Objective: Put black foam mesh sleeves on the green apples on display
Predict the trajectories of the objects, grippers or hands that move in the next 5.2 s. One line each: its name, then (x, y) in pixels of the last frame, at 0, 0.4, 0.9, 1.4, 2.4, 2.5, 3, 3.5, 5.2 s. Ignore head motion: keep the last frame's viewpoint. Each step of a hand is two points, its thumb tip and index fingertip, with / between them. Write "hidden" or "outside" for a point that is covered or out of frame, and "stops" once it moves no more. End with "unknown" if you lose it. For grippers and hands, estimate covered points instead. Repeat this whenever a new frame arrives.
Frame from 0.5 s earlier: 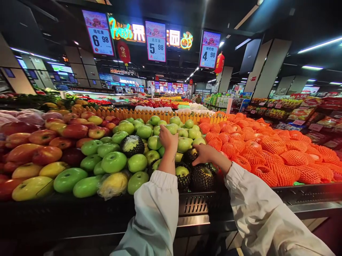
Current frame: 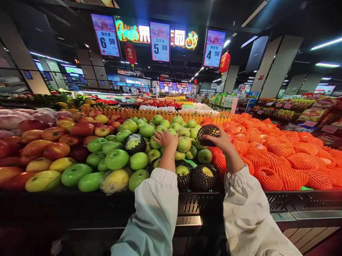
green apple in black mesh sleeve: (208, 134) (226, 125) (225, 125) (225, 130) (203, 152) (202, 153) (199, 157) (201, 156) (205, 157)
green apple: (205, 156) (205, 156) (207, 157) (207, 154) (200, 139) (200, 139) (199, 134) (200, 135) (186, 115)
left hand: (176, 134)/(165, 132) (181, 127)/(172, 122) (201, 163)/(211, 151) (203, 160)/(208, 146) (198, 145)/(202, 135) (199, 145)/(202, 133) (198, 141)/(201, 130) (200, 142)/(201, 131) (194, 122)/(184, 111)
right hand: (203, 136)/(210, 129) (222, 122)/(229, 121) (221, 123)/(227, 118) (217, 136)/(227, 124) (203, 158)/(204, 146) (202, 161)/(204, 147) (199, 166)/(202, 151) (200, 166)/(202, 146) (186, 185)/(187, 162)

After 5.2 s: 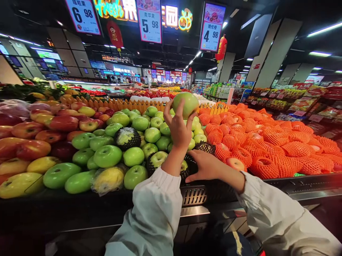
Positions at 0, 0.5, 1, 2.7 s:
green apple: (185, 105) (180, 103) (175, 100) (172, 108)
right hand: (186, 179)/(186, 156) (184, 185)/(177, 161) (185, 187)/(176, 162) (190, 133)/(191, 110)

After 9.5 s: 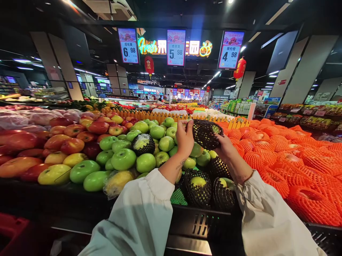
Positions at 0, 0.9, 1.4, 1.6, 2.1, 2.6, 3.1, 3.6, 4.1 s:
green apple: (209, 134) (216, 136) (211, 131) (202, 125) (219, 134) (224, 131) stops
black foam mesh sleeve: (207, 134) (216, 137) (211, 131) (202, 125) (218, 134) (224, 131) stops
green apple: hidden hidden hidden hidden (199, 146) (201, 146) (166, 118) (166, 127) (170, 126)
left hand: (193, 120)/(190, 126) (207, 143)/(211, 124) (215, 142)/(203, 120) (208, 136)/(196, 116) (206, 151)/(201, 134) (206, 155)/(199, 140) (176, 120)/(161, 114) (172, 132)/(164, 121) (181, 127)/(176, 119)
right hand: (209, 132)/(209, 128) (221, 124)/(216, 126) (229, 120)/(209, 128) (225, 124)/(221, 121) (214, 128)/(223, 127) (223, 125)/(232, 127) (220, 126)/(231, 127) stops

